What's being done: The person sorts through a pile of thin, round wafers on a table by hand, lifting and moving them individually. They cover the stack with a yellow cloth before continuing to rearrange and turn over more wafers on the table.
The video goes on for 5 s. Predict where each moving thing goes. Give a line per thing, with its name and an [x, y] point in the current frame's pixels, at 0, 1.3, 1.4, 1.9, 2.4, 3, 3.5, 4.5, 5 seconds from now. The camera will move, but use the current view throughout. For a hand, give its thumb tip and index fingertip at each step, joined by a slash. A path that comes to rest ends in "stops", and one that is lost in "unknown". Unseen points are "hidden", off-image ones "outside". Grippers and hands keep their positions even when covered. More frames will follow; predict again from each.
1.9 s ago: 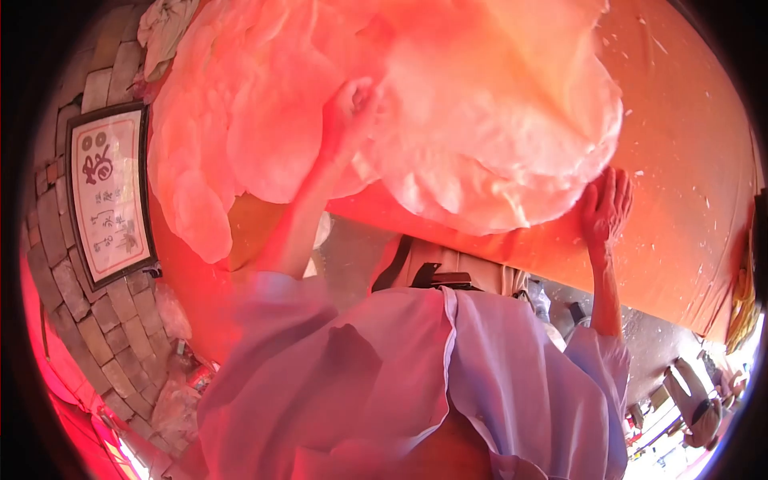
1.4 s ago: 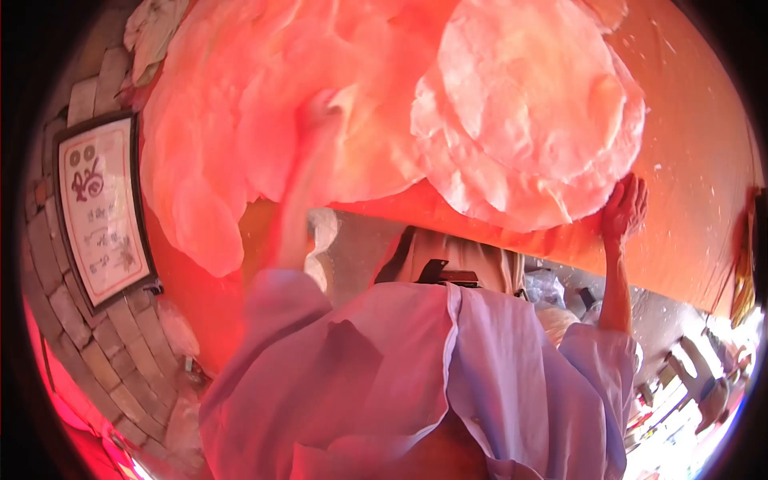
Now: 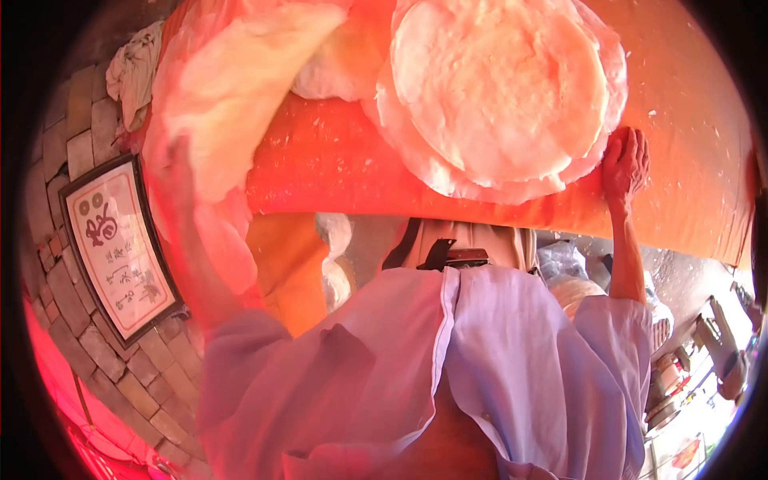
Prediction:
thin round wafer: [240, 90] [454, 77] [455, 75] [420, 83] outside [490, 36] stops
thin round wafer: hidden hidden hidden [532, 131] [512, 100] [538, 134] [484, 134] [455, 119] [437, 110]
left hand: [188, 127]/[189, 116] [498, 134]/[495, 148] [500, 138]/[494, 151] [391, 69]/[395, 66] unknown
right hand: [619, 140]/[632, 128] [518, 148]/[558, 118] [513, 147]/[551, 116] [583, 164]/[606, 137] [526, 153]/[552, 119] [570, 174]/[587, 158] [553, 190]/[538, 185] [485, 197]/[484, 190] [671, 293]/[689, 246]

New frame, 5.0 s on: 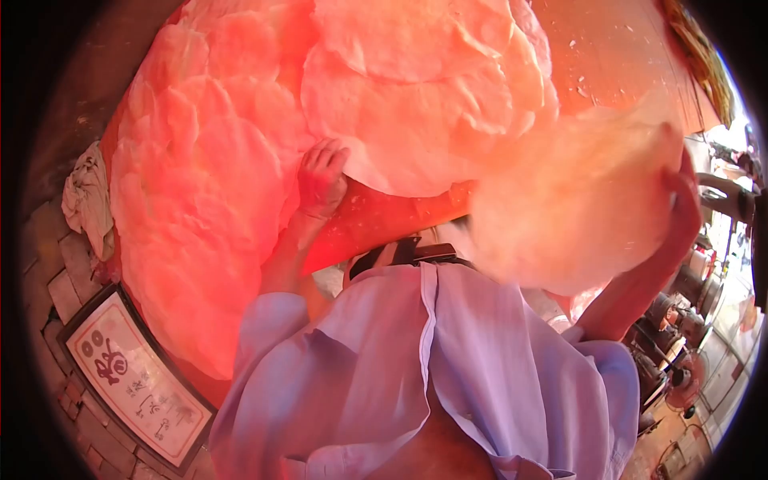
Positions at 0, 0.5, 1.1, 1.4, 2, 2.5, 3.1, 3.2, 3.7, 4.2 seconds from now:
thin round wafer: [570, 198] [548, 9] [491, 39] [491, 39] [491, 39] [491, 39] [491, 39] [491, 39] [491, 39] hidden
thin round wafer: hidden hidden hidden [268, 58] [359, 38] [364, 67] [364, 67] [364, 67] [364, 67] hidden
thin round wafer: hidden hidden hidden hidden hidden [242, 47] [242, 47] [242, 47] [217, 28] [396, 47]
left hand: [337, 163]/[345, 148] [336, 168]/[334, 147] [271, 82]/[245, 67] [237, 98]/[232, 83] [394, 63]/[383, 19] [263, 98]/[259, 73] [260, 94]/[255, 74] [256, 91]/[250, 79] [180, 46]/[176, 39] [327, 65]/[322, 54]
right hand: [666, 162]/[658, 122] [662, 36]/[655, 20] [549, 130]/[564, 120] stops

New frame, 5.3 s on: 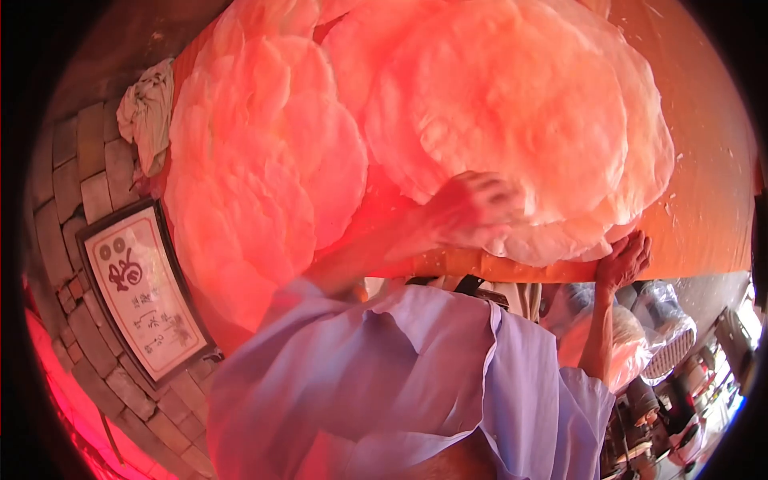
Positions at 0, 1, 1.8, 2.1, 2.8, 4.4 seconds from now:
thin round wafer: [518, 108] [471, 126] [471, 126] [471, 126] hidden hidden
thin round wafer: hidden [361, 185] [595, 146] [593, 132] [593, 132] hidden
thin round wafer: hidden hidden [309, 94] [297, 101] [451, 148] [515, 81]
left hand: [500, 212]/[517, 185] [400, 244]/[396, 225] [321, 165]/[322, 137] [311, 149]/[311, 131] [429, 228]/[431, 206] [206, 173]/[200, 161]
right hand: [627, 236]/[642, 231] [436, 182]/[425, 182] [636, 216]/[629, 219] [648, 226]/[643, 226] [567, 162]/[550, 158] unknown

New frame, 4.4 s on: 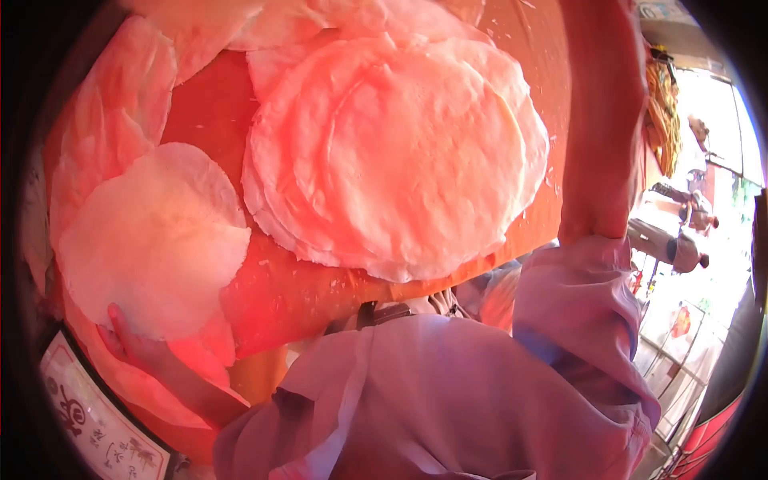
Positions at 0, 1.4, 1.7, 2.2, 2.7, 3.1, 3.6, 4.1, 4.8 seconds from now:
thin round wafer: [156, 240] [366, 145] [369, 140] [369, 140] hidden hidden hidden hidden hidden
thin round wafer: hidden hidden hidden outside [396, 99] [381, 120] [381, 120] [381, 120] hidden
thin round wafer: hidden hidden hidden hidden hidden [312, 16] [299, 7] [332, 49] [374, 110]
left hand: [109, 308]/[97, 293] [228, 165]/[206, 154] stops

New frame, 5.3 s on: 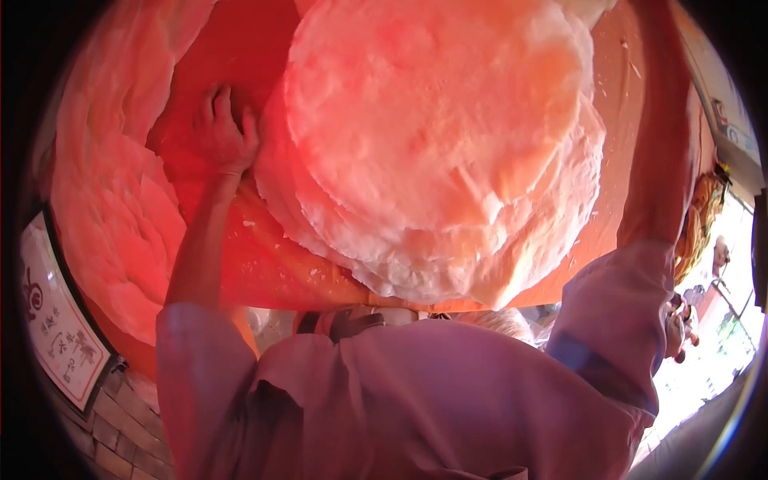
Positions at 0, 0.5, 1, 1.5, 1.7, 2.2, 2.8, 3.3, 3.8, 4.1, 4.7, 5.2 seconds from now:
thin round wafer: hidden [564, 77] [346, 169] [281, 181] [281, 181] [281, 181] [281, 181] hidden hidden hidden hidden hidden
thin round wafer: hidden hidden hidden [154, 246] [161, 240] [164, 241] [167, 246] [384, 174] [370, 208] hidden hidden hidden
thin round wafer: hidden hidden hidden hidden hidden [148, 250] [121, 280] [163, 260] [219, 251] [274, 274] [401, 153] [401, 153]
left hand: [249, 107]/[230, 85] [246, 108]/[227, 94] [206, 218]/[197, 199] [174, 304]/[154, 296] [166, 275]/[142, 268] [132, 283]/[134, 286] [113, 323]/[112, 321] [151, 326]/[147, 324] [269, 338]/[267, 321] [263, 397]/[244, 391] [231, 319]/[222, 307] [175, 320]/[154, 313]

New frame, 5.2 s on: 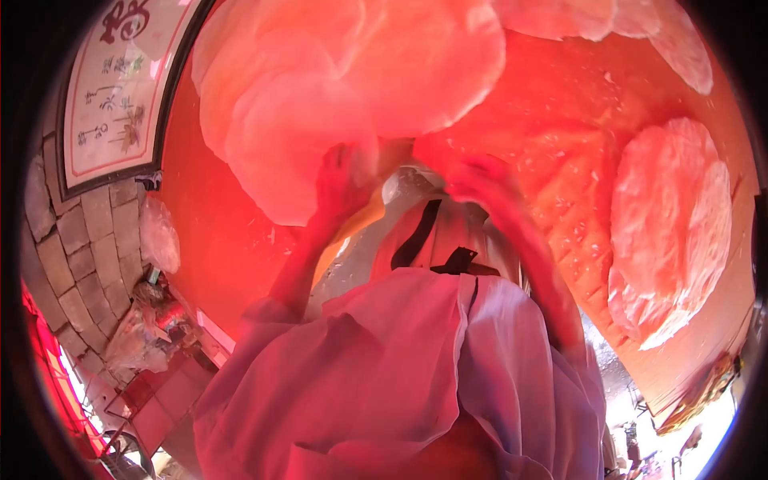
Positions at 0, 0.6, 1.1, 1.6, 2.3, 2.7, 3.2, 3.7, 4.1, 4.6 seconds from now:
thin round wafer: [414, 66] [339, 85] [507, 59] [705, 241] [692, 241] [692, 241] hidden hidden hidden hidden
thin round wafer: hidden hidden hidden [402, 47] [528, 131] [536, 124] [604, 156] [653, 214] [694, 260] [699, 270]
thin round wafer: hidden hidden hidden hidden [574, 114] [563, 156] [694, 224] [694, 224] hidden hidden
thin round wafer: hidden hidden hidden hidden hidden hidden [671, 222] [671, 222] [671, 222] [659, 211]
thin round wafer: hidden hidden hidden hidden hidden hidden hidden [625, 116] [527, 56] [515, 45]
left hand: [370, 175]/[354, 142] [267, 117]/[254, 107] [357, 46]/[349, 28] [305, 40]/[313, 17] [529, 214]/[538, 201] [502, 176]/[514, 151] [554, 160]/[565, 127] [607, 259]/[620, 233] [477, 132]/[471, 102] [466, 89]/[460, 78]
right hand: [468, 170]/[463, 159] [406, 81]/[398, 78] [596, 93]/[595, 85] [697, 313]/[697, 325] [597, 180]/[581, 174] [634, 191]/[630, 171] [713, 297]/[717, 308] [683, 268]/[682, 244] [698, 320]/[708, 324] [628, 201]/[629, 201]

